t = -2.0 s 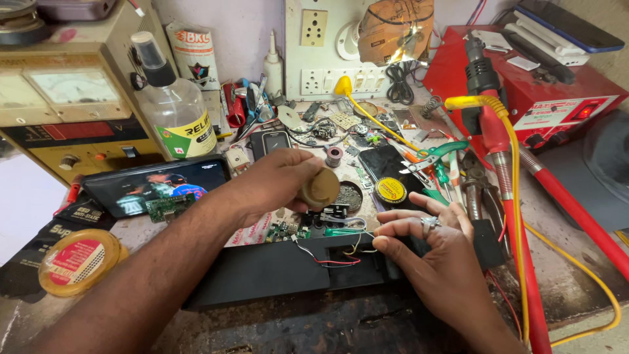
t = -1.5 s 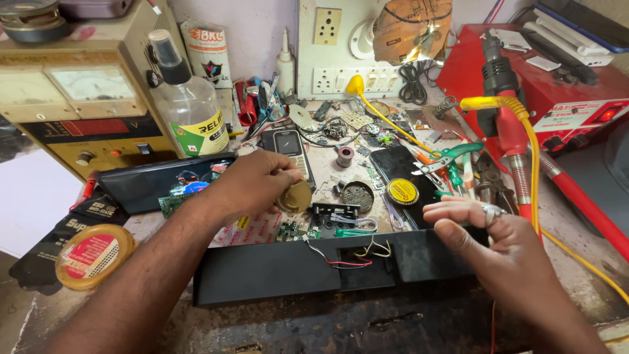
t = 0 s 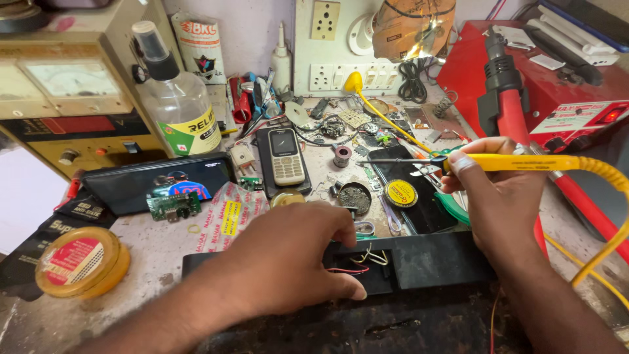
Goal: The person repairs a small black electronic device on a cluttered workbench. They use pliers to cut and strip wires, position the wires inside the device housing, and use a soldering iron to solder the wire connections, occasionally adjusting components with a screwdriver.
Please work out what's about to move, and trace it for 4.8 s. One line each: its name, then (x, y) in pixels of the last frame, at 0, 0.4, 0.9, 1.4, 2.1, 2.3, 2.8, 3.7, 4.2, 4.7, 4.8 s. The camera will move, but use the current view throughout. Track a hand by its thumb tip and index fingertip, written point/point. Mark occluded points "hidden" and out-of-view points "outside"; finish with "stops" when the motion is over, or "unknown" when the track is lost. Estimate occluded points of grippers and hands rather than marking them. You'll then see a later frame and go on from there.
yellow soldering iron: (482, 162) (476, 165) (463, 167) (460, 167) (553, 209) (543, 234) (542, 244) (534, 242) (534, 243) (561, 259) (550, 264)
left hand: (355, 295)/(343, 244) (370, 278)/(345, 264) (361, 262)/(350, 256) (359, 261)/(351, 258) (363, 260)/(357, 255) (367, 256)/(360, 251) stops
right hand: (457, 156)/(462, 153) (457, 159)/(463, 155) (436, 163)/(447, 161) (434, 164)/(444, 162) (556, 213)/(547, 210) (550, 237)/(541, 235) (544, 245)/(539, 248) (549, 248)/(544, 258) (551, 250)/(547, 265) (565, 257)/(560, 276) (568, 260)/(562, 279)

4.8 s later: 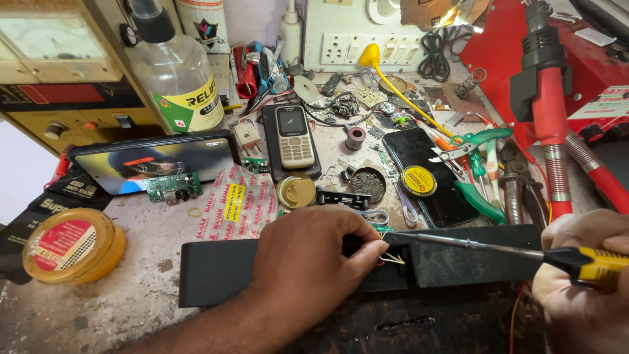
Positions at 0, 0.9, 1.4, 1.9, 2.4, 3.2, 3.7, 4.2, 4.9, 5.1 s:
yellow soldering iron: (572, 261) (557, 254) (604, 271) (599, 280) (603, 304) (577, 320) (579, 317) (587, 326) (580, 324) (579, 321)
thin cream device wires: (388, 256) (389, 254) (389, 255) hidden hidden (410, 250) stops
left hand: (380, 249)/(372, 242) (379, 249)/(372, 242) (378, 256)/(368, 248) (393, 294)/(394, 254) (401, 269)/(392, 259) (409, 266)/(394, 260) (410, 266)/(396, 261) (423, 266)/(405, 258) (416, 267)/(401, 259) (417, 267)/(399, 259)
right hand: (590, 257)/(582, 276) (589, 260)/(581, 288) (607, 274)/(599, 307) (627, 311)/(626, 345) (626, 323)/(625, 317) (584, 298)/(601, 327) outside/(605, 318) (615, 320)/(595, 309) (607, 313)/(591, 306) (606, 310)/(592, 305)

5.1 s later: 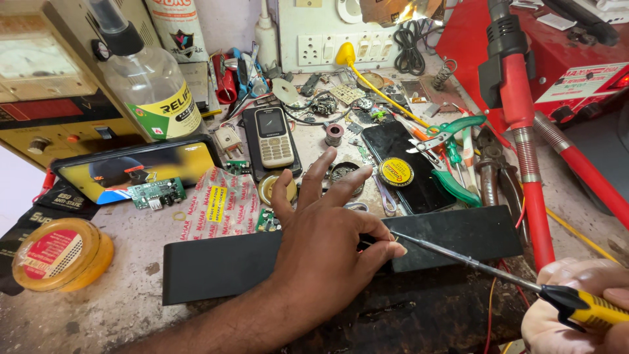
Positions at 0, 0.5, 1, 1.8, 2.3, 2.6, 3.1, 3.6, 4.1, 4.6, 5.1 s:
yellow soldering iron: (568, 300) (580, 299) (585, 276) (478, 117) (464, 122) (465, 122) (465, 122) (551, 165) (585, 299) (580, 302) (575, 301)
thin cream device wires: (396, 239) (397, 234) (395, 229) (392, 234) (389, 228) (391, 226) stops
left hand: (400, 255)/(383, 249) (399, 248)/(387, 245) (391, 240)/(385, 241) (386, 247)/(378, 241) (383, 236)/(377, 235) (387, 234)/(378, 234) (389, 235)/(380, 233) (389, 235)/(377, 234) stops
right hand: (592, 287)/(579, 283) (588, 279)/(579, 277) (574, 265)/(569, 267) (448, 105)/(461, 116) (434, 112)/(449, 126) (432, 112)/(449, 126) (435, 111)/(450, 124) (558, 164)/(565, 171) (613, 285)/(606, 289) (618, 293)/(605, 297) (627, 295)/(607, 300)

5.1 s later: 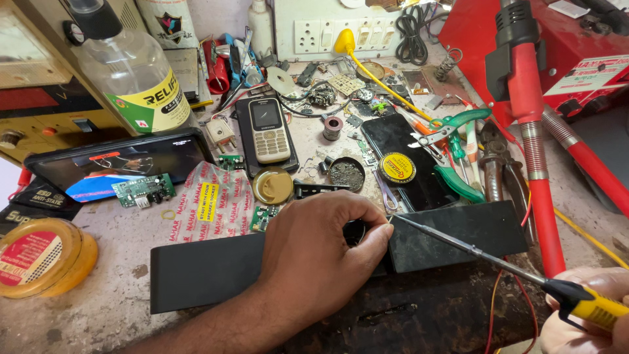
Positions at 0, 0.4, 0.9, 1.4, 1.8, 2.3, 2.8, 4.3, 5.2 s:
yellow soldering iron: (572, 297) (578, 298) (572, 297) (580, 292) (574, 273) (571, 276) (570, 276) outside (484, 65)
thin cream device wires: (391, 219) (391, 220) (391, 220) (388, 223) (389, 222) (389, 222) (389, 223) (363, 244) (363, 244)
left hand: (385, 232)/(377, 228) (386, 231)/(378, 228) (388, 231)/(380, 227) (385, 229)/(379, 224) (384, 231)/(378, 226) (386, 230)/(380, 227) (385, 229)/(381, 227) (339, 180)/(345, 177) (326, 174)/(333, 172)
right hand: (625, 291)/(604, 296) outside/(605, 300) outside/(601, 303) outside/(599, 304) (621, 287)/(591, 295) (625, 293)/(586, 295) (618, 297)/(593, 300) (493, 10)/(519, 20) (396, 178)/(379, 152)

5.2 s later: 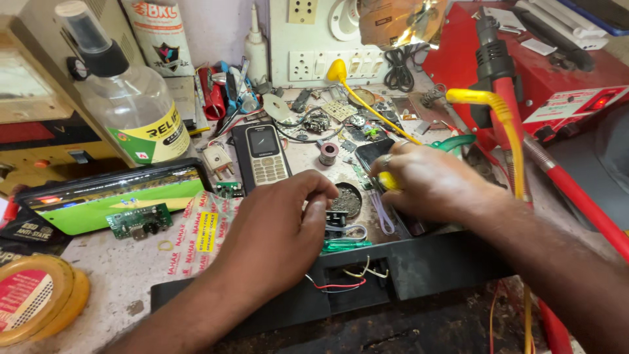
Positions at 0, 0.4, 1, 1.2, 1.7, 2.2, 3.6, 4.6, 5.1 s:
round tin with yellow lid: (389, 180) (398, 176) (413, 169) stops
pale lilac ribbon cable: (349, 232) (349, 232) (337, 228) (348, 222) (362, 183) (383, 171) (423, 186) (402, 172) (292, 120)
left hand: (323, 199)/(329, 196) (324, 208)/(329, 197) (316, 226)/(316, 221) (324, 226)/(320, 219) (350, 211)/(347, 165) (325, 203)/(351, 165) (395, 204)/(395, 207) (391, 154)/(394, 161) (249, 74)/(260, 88)
right hand: (388, 199)/(370, 174) (383, 214)/(397, 203) (356, 234)/(360, 221) (361, 220)/(367, 214) (371, 186)/(369, 183) (381, 185)/(376, 176) (444, 171)/(438, 161) (420, 175)/(416, 167) outside/(609, 204)

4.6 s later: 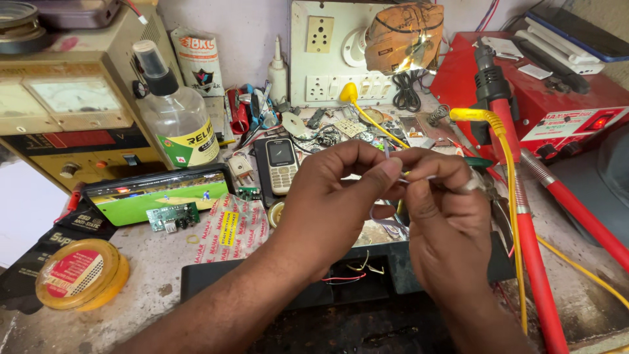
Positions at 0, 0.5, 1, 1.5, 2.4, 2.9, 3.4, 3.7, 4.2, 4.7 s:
pale lilac ribbon cable: (395, 175) (305, 131) (437, 172) (422, 174) (399, 174) (396, 175) (398, 185) (400, 178) (392, 179) (389, 186)
left hand: (393, 165)/(397, 172) (271, 95)/(279, 107) (366, 144)/(364, 143) (401, 191)/(401, 193) (356, 176)/(374, 115) (382, 189)/(376, 186) (379, 167)/(376, 170) (387, 189)/(383, 186) (387, 190)/(388, 180) (378, 191)/(374, 187)
right hand: (419, 184)/(416, 176) (619, 212)/(598, 214) (464, 161)/(451, 159) (450, 168)/(442, 163) (417, 182)/(415, 174) (407, 171)/(411, 164) (418, 172)/(420, 158) (404, 184)/(400, 176) (408, 186)/(406, 177) (403, 190)/(398, 187)

